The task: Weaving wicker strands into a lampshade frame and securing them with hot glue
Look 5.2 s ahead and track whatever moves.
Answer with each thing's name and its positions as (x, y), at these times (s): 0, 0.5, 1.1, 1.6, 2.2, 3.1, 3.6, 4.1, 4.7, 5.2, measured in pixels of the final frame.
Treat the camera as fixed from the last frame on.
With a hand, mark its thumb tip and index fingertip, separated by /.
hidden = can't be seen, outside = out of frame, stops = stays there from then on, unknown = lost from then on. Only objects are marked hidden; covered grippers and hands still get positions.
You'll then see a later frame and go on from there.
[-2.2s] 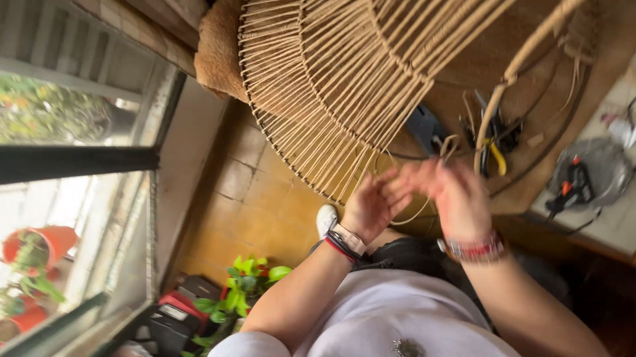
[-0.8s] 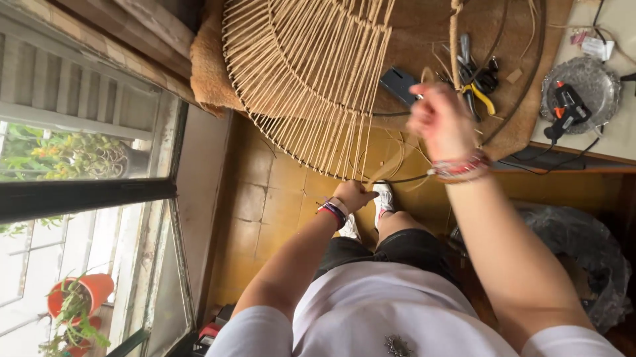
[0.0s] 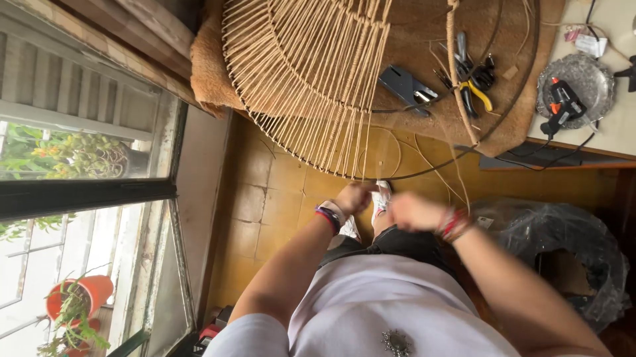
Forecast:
long loose tan wicker strand: (383, 193) (387, 183) (382, 180) (407, 182) (410, 162) (409, 164) (397, 174) (386, 174) (394, 174) (399, 179)
left hand: (380, 182)/(374, 200) (379, 184)/(381, 185) (373, 183)/(386, 184) (366, 189)/(362, 190) (376, 185)/(379, 190) (369, 193)/(354, 199) (379, 193)/(363, 200) (377, 190)/(364, 201) (374, 188)/(357, 197) (377, 190)/(364, 198)
right hand: (398, 194)/(389, 194) (402, 176)/(394, 184) (399, 224)/(390, 218) (426, 146)/(423, 140) (401, 180)/(394, 179) (450, 111)/(431, 121) (414, 127)/(406, 126) (413, 143)/(396, 127) (416, 130)/(396, 134) (433, 118)/(409, 127)

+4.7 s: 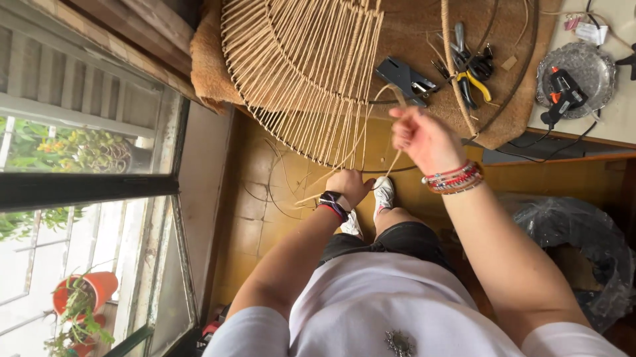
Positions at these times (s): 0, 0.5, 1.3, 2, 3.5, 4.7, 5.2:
long loose tan wicker strand: (392, 164) (397, 168) (378, 196) (375, 190) (368, 208) (370, 198) (390, 192)
left hand: (373, 179)/(356, 188) (376, 181)/(363, 189) (358, 188)/(361, 189) (362, 178)/(367, 178) (368, 191)/(366, 211) (371, 204)/(361, 208) (373, 203)/(363, 208)
right hand: (413, 117)/(393, 122) (429, 106)/(406, 115) (394, 201)/(391, 180) (391, 197)/(389, 182) (396, 231)/(402, 237) (390, 201)/(375, 190) (395, 198)/(377, 187)

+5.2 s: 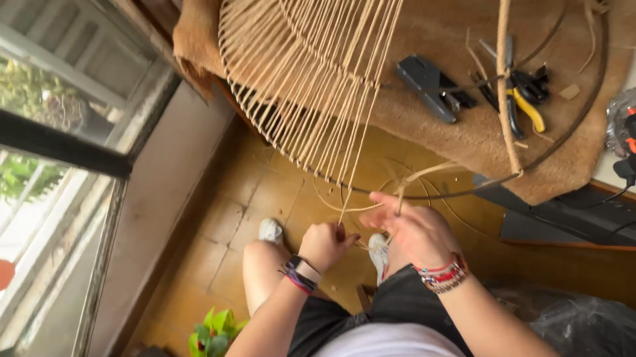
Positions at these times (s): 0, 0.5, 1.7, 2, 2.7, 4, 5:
long loose tan wicker strand: (383, 218) (362, 225) (364, 225) (358, 217) (365, 238) (360, 198) (362, 233)
left hand: (357, 233)/(342, 239) (354, 224)/(348, 235) (356, 222)/(356, 234) (347, 216)/(356, 238) (359, 230)/(348, 247) stops
right hand: (388, 221)/(365, 203) (384, 211)/(364, 199) (379, 232)/(372, 223) (388, 256)/(389, 251) (373, 249)/(363, 223) (390, 268)/(383, 264) (379, 247)/(369, 244)

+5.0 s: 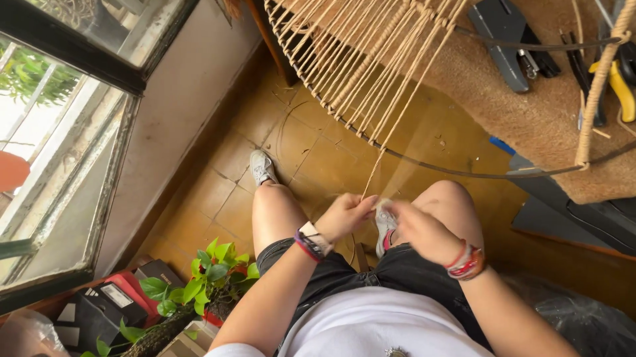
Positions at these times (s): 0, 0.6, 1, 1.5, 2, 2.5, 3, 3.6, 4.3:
long loose tan wicker strand: (382, 201) (368, 172) (396, 132) (441, 42) outside (453, 107) (466, 155) (410, 155) (468, 109)
left hand: (378, 195)/(366, 216) (367, 173)/(369, 189) (407, 104)/(407, 115) (444, 68)/(453, 50) outside (402, 124)/(400, 139) (414, 124)/(422, 143) (427, 100)/(441, 136) (449, 119)/(426, 148)
right hand: (398, 219)/(387, 214) (396, 221)/(380, 188) (404, 127)/(399, 130) outside (491, 30)/(475, 20) (517, 23)/(481, 35) (515, 79)/(489, 79) (431, 207)/(440, 222) (464, 116)/(446, 129)

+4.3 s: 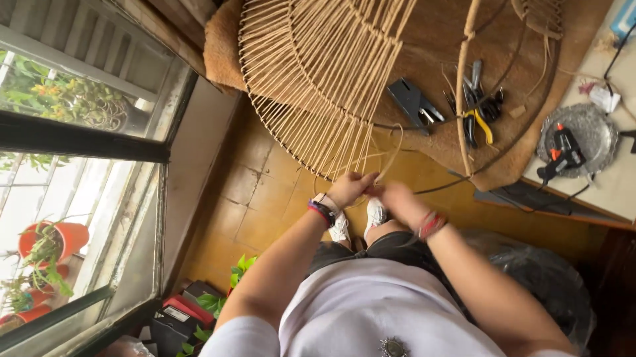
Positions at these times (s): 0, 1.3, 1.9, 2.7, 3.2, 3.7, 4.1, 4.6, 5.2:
long loose tan wicker strand: (383, 172) (410, 172) (389, 177) (388, 181) (391, 184) (380, 175) (376, 179) (378, 169) (371, 175)
left hand: (375, 176)/(368, 192) (359, 184)/(347, 183) (362, 183)/(357, 186) (372, 183)/(355, 193) (364, 185)/(352, 190) (363, 179)/(349, 190) (368, 177)/(357, 189) (364, 177)/(356, 191) (369, 189)/(357, 185)
right hand: (379, 180)/(371, 187) (423, 141)/(407, 133) (407, 174)/(397, 168) (400, 170)/(383, 161) (401, 168)/(384, 168) (406, 152)/(385, 140) (385, 198)/(373, 193) (390, 187)/(380, 185) (400, 161)/(387, 148)

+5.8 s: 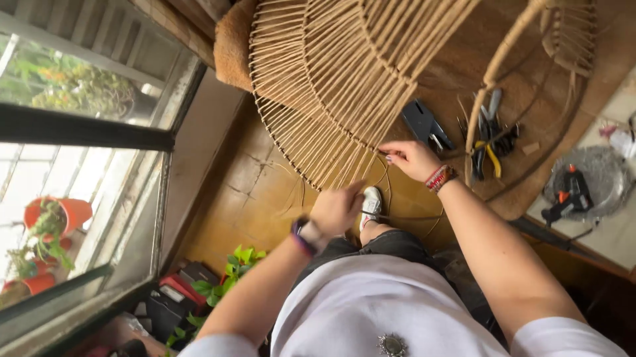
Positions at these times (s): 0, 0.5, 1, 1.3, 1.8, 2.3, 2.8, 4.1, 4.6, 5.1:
long loose tan wicker strand: (376, 167) (382, 161) (415, 104) (434, 73) (442, 105) (491, 115) (503, 78) (430, 166) (404, 162) (406, 164)
left hand: (366, 200)/(369, 180) (390, 189)/(383, 169) (421, 134)/(416, 130) (430, 74)/(429, 78) (437, 122)/(433, 132) (473, 98)/(471, 100) (479, 74)/(492, 67) (384, 171)/(382, 179) (389, 170)/(389, 183) (391, 174)/(393, 183)
right hand: (391, 160)/(380, 150) (387, 147)/(382, 152) (441, 66)/(441, 63) (447, 61)/(453, 52) (473, 88)/(454, 91) (435, 109)/(433, 111) (450, 85)/(454, 95) (532, 116)/(496, 102) (392, 212)/(393, 208) (397, 199)/(391, 207)

